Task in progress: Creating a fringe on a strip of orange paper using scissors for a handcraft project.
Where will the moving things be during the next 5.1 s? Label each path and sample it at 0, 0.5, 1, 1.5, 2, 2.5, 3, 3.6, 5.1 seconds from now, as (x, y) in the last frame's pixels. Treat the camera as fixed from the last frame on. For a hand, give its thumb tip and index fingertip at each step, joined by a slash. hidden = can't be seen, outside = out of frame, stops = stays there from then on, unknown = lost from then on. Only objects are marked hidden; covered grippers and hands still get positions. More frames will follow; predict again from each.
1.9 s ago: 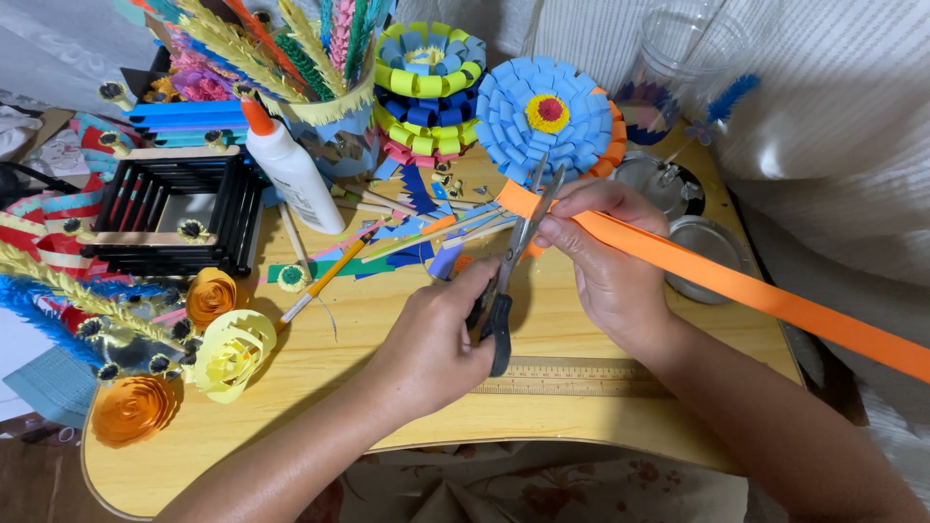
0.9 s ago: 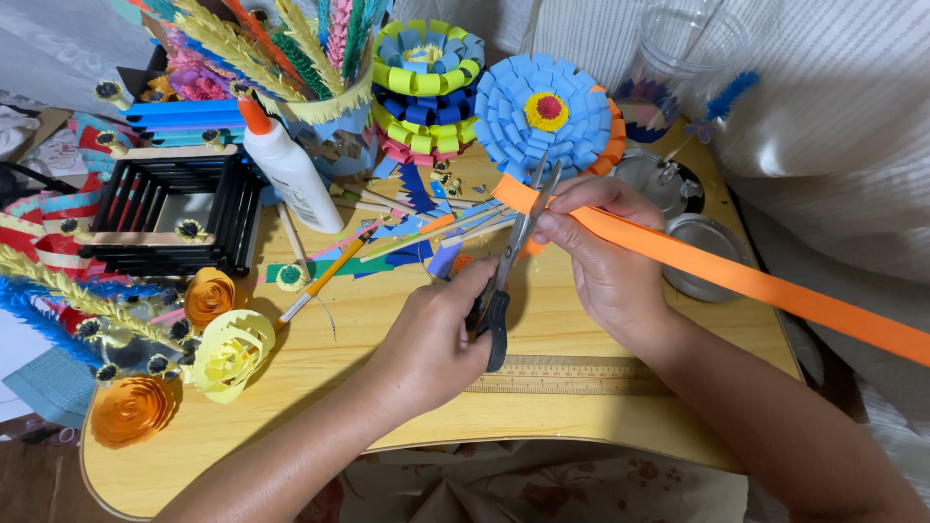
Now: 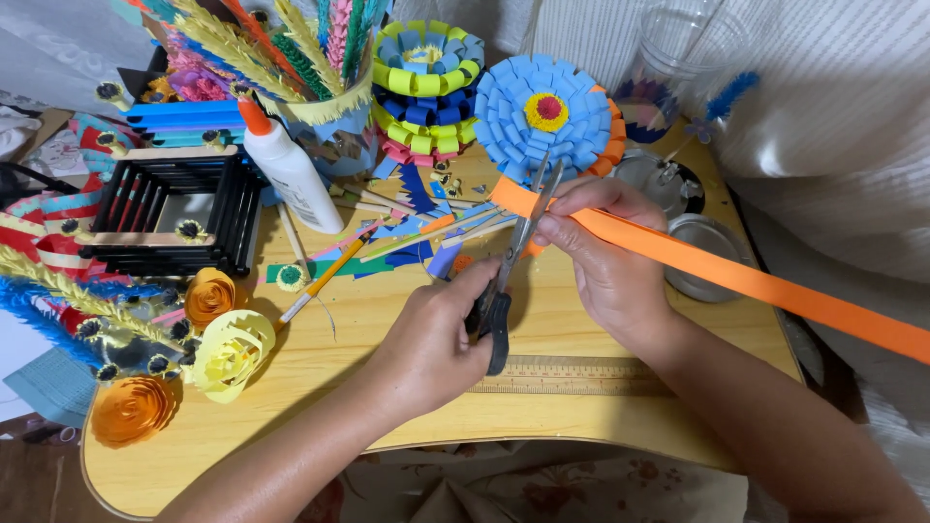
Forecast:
right hand: (537, 221)/(555, 214) (535, 223)/(553, 216) (539, 220)/(557, 213) (543, 216)/(559, 211) (539, 217)/(557, 213) (540, 221)/(557, 214) (546, 219)/(560, 213) (562, 226)/(561, 216) (557, 227)/(560, 222)

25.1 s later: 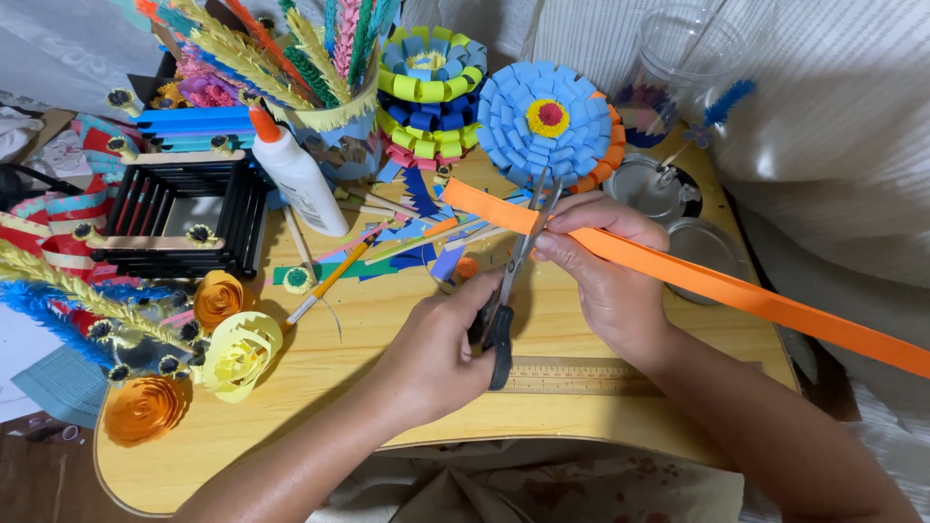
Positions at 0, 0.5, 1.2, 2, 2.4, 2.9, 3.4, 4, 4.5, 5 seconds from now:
left hand: (493, 346)/(510, 282) (495, 343)/(506, 278) (495, 345)/(506, 282) (501, 347)/(512, 277) (500, 358)/(513, 283) (490, 351)/(521, 266) (493, 350)/(517, 271) (492, 348)/(517, 274) (488, 348)/(518, 275) (514, 361)/(523, 287)
right hand: (535, 237)/(551, 230) (533, 239)/(551, 232) (536, 239)/(551, 231) (539, 242)/(551, 234) (557, 237)/(564, 226) (552, 245)/(560, 236) (549, 243)/(557, 233) (548, 245)/(555, 232) (547, 243)/(556, 233) (556, 239)/(566, 227)

